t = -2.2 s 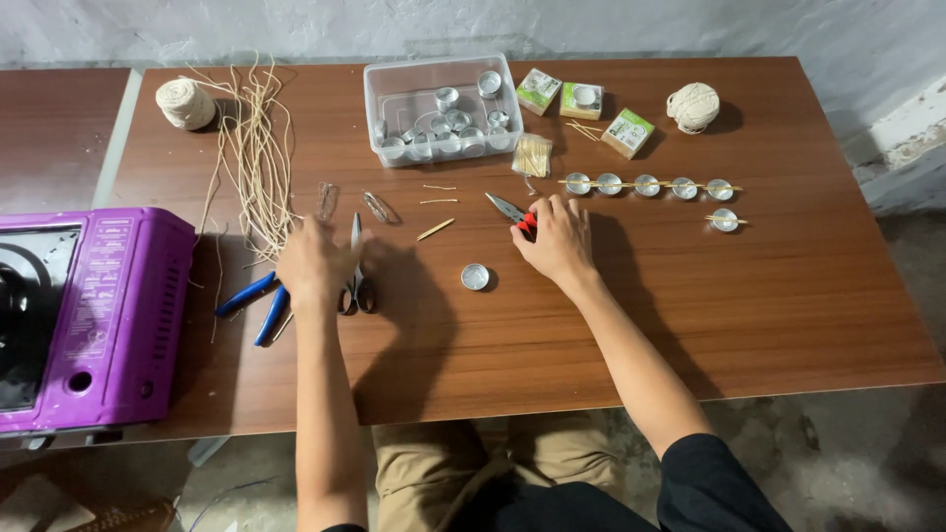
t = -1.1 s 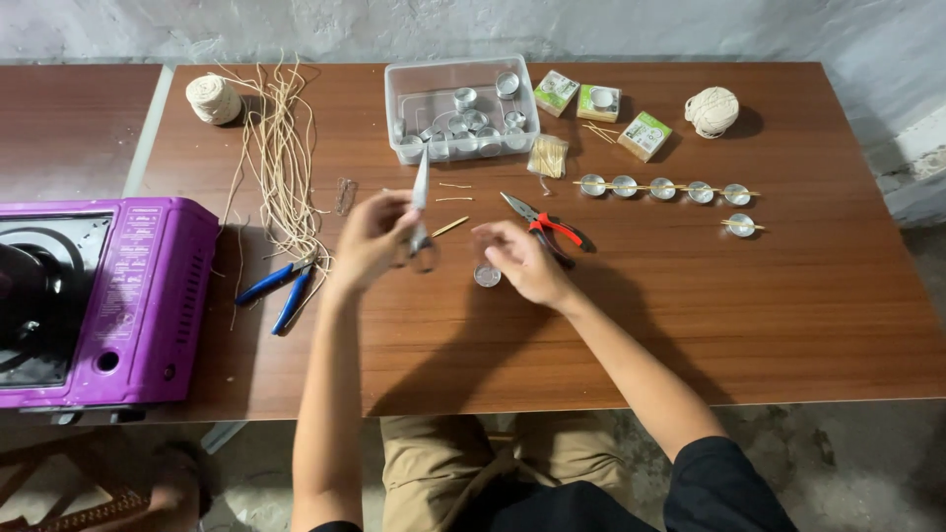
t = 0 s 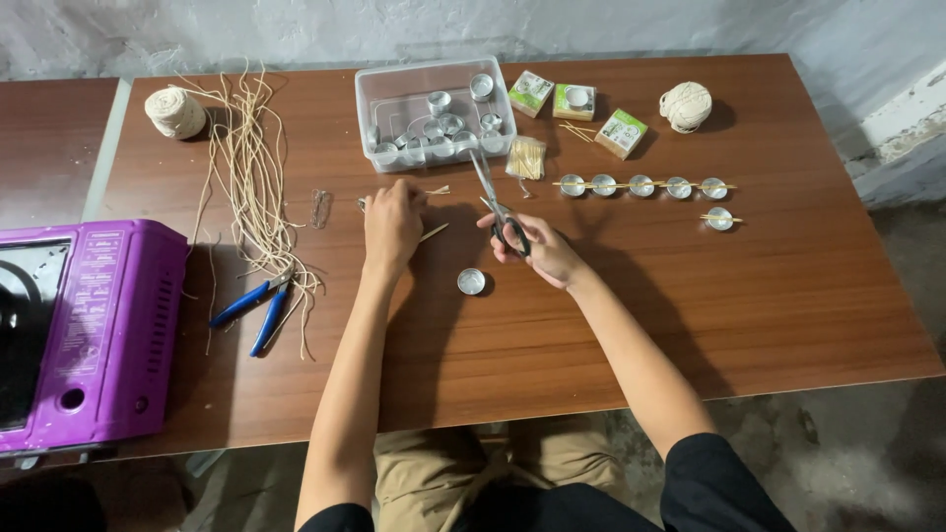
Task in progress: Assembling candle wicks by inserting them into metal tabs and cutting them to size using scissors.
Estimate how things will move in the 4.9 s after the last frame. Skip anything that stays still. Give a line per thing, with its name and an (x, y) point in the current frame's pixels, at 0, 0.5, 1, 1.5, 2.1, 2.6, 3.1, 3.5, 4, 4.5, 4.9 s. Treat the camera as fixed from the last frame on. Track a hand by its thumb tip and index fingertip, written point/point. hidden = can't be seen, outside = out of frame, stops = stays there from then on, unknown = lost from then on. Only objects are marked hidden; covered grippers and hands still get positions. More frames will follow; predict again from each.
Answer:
black-handled scissors: (495, 207) (483, 229) (481, 233) (481, 236) (494, 218) (499, 207) (475, 200) (368, 289) (373, 300) stops
wooden toothpick wick holder: (433, 233) (433, 233) (433, 233) (433, 233) (433, 233) (433, 233) (433, 233) (433, 233) (433, 233) (432, 234) (443, 216)
short cream wick string: (436, 192) (457, 194) (457, 201) (454, 204) (430, 212) (433, 204) stops
left hand: (425, 197)/(416, 198) (452, 202)/(455, 199) (452, 205)/(458, 199) (454, 210)/(456, 202) (425, 217)/(420, 214) (418, 204)/(414, 190) (495, 242)/(478, 200) (391, 319)/(357, 304) (390, 333)/(359, 313) (421, 240)/(414, 238) (436, 226)/(437, 228)
right hand: (504, 223)/(483, 221) (479, 256)/(473, 238) (474, 259)/(472, 241) (474, 259)/(472, 259) (492, 240)/(480, 233) (497, 228)/(489, 210) (485, 230)/(480, 214) (479, 248)/(480, 242) (479, 247)/(491, 247) (478, 251)/(490, 250) (476, 243)/(483, 243)

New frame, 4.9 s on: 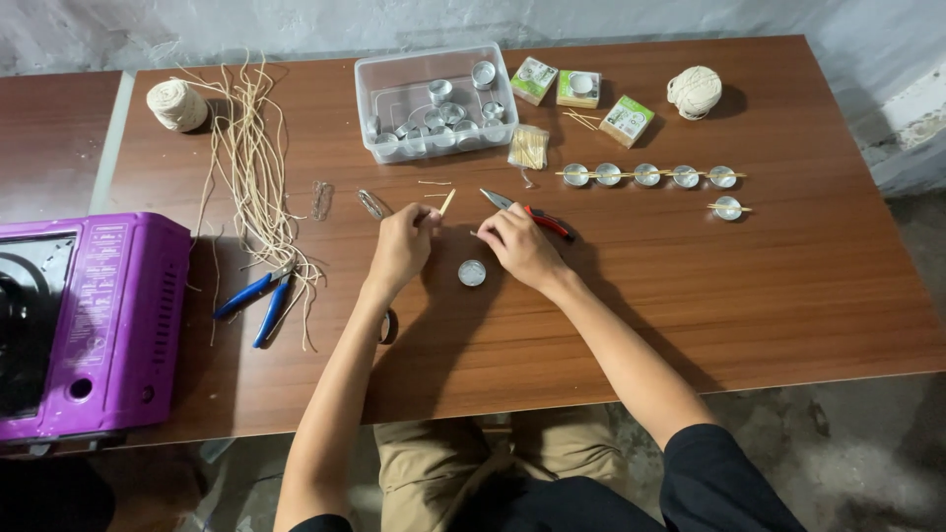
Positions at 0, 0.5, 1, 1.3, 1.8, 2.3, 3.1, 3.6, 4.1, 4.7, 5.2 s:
wooden toothpick wick holder: (443, 207) (480, 224) (483, 232) (483, 233) (479, 238) (486, 228) (475, 240) (472, 243) (474, 244) (470, 243) (473, 266)
left hand: (438, 217)/(439, 219) (465, 230)/(468, 230) (472, 235)/(477, 235) (474, 239)/(479, 238) (475, 238)/(477, 238) (476, 235)/(477, 232) (467, 241)/(470, 242) (466, 244)/(466, 242) (470, 245)/(469, 241) (457, 246)/(460, 241) (459, 273)/(451, 261)
right hand: (478, 235)/(485, 234) (493, 213)/(490, 201) (490, 223)/(489, 219) (487, 225)/(488, 223) (483, 236)/(482, 233) (479, 242)/(480, 208) (480, 240)/(477, 239) (478, 242)/(474, 239) (479, 243)/(476, 238) (480, 241)/(475, 239) (486, 264)/(483, 264)

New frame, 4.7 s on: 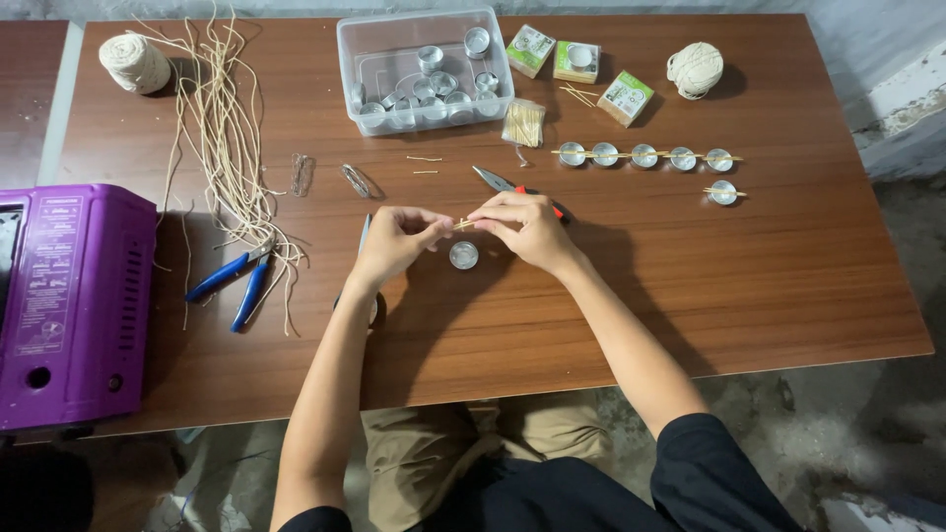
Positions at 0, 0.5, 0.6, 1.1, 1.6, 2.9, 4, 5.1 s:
small metal tealight cup: (463, 256) (463, 256) (463, 256) (463, 256) (463, 256) (463, 256) (463, 256) (491, 245)
wooden toothpick wick holder: (463, 225) (465, 248) (464, 251) (464, 253) (466, 252) (466, 252) (464, 253) (491, 241)
left hand: (449, 227)/(451, 221) (450, 255)/(442, 242) (447, 257)/(438, 242) (441, 259)/(435, 247) (442, 258)/(436, 247) (405, 230)/(389, 222) (441, 266)/(437, 254) (435, 278)/(422, 251)
right hand: (473, 222)/(468, 220) (479, 246)/(476, 246) (477, 250)/(473, 248) (485, 252)/(482, 250) (485, 252)/(483, 247) (477, 273)/(478, 242) (481, 254)/(481, 248) (493, 261)/(498, 229)

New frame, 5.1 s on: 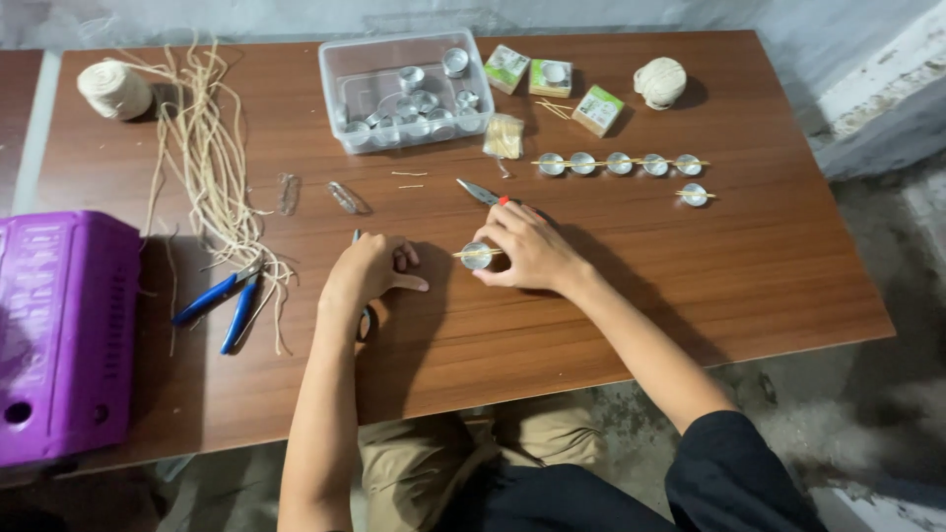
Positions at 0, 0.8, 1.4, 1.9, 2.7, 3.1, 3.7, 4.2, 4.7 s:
small metal tealight cup: (476, 256) (653, 197) (658, 192) stops
wooden toothpick wick holder: (476, 253) (654, 197) (659, 192) stops
small metal tealight cup: (455, 61) (455, 61) (455, 61) (455, 61) (455, 61) (455, 61) (451, 68) (427, 75) (469, 233)
left hand: (423, 291)/(409, 266) (425, 292)/(413, 264) (422, 291)/(411, 264) (424, 291)/(413, 263) (423, 291)/(413, 263) (423, 291)/(414, 261) (428, 257)/(409, 257) stops
right hand: (478, 272)/(482, 241) (653, 218)/(656, 187) (658, 214)/(660, 185) (659, 214)/(662, 184) (659, 216)/(664, 185) (667, 208)/(682, 163) (440, 69)/(436, 62) (412, 74)/(418, 76) (476, 242)/(469, 211)

